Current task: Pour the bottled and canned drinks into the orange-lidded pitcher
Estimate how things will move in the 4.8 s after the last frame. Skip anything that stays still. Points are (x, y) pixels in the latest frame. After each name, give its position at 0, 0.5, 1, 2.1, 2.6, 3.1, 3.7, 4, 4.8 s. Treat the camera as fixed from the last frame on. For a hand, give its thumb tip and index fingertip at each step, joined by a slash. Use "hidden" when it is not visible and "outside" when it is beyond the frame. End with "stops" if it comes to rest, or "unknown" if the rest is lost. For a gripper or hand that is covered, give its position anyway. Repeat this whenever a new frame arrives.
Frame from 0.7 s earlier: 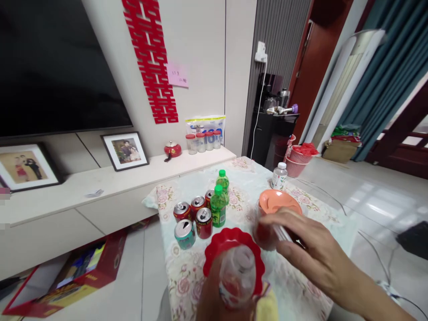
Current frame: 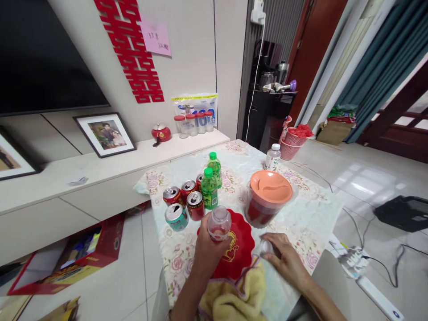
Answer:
orange-lidded pitcher: (267, 198) (267, 198) (267, 199) hidden (254, 220) (245, 222) (245, 221) (240, 221) (238, 221)
left hand: (228, 235)/(213, 214) (227, 238)/(216, 216) (227, 238)/(218, 217) (228, 238)/(220, 222) (228, 239)/(218, 217) stops
right hand: (262, 254)/(260, 239) (300, 202)/(294, 198) (292, 187)/(289, 193) unknown

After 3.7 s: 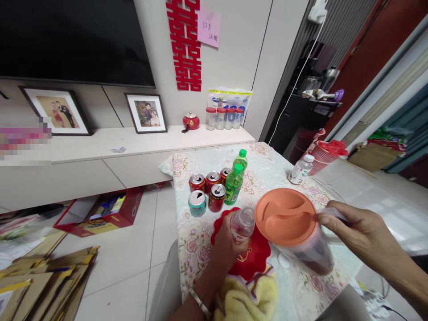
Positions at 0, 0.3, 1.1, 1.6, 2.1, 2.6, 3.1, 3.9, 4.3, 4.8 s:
right hand: (315, 216)/(333, 232) (317, 216)/(330, 230) (316, 217)/(323, 227) (316, 218)/(332, 230) (315, 215)/(332, 229) (317, 216)/(333, 230) (315, 215)/(331, 228) stops

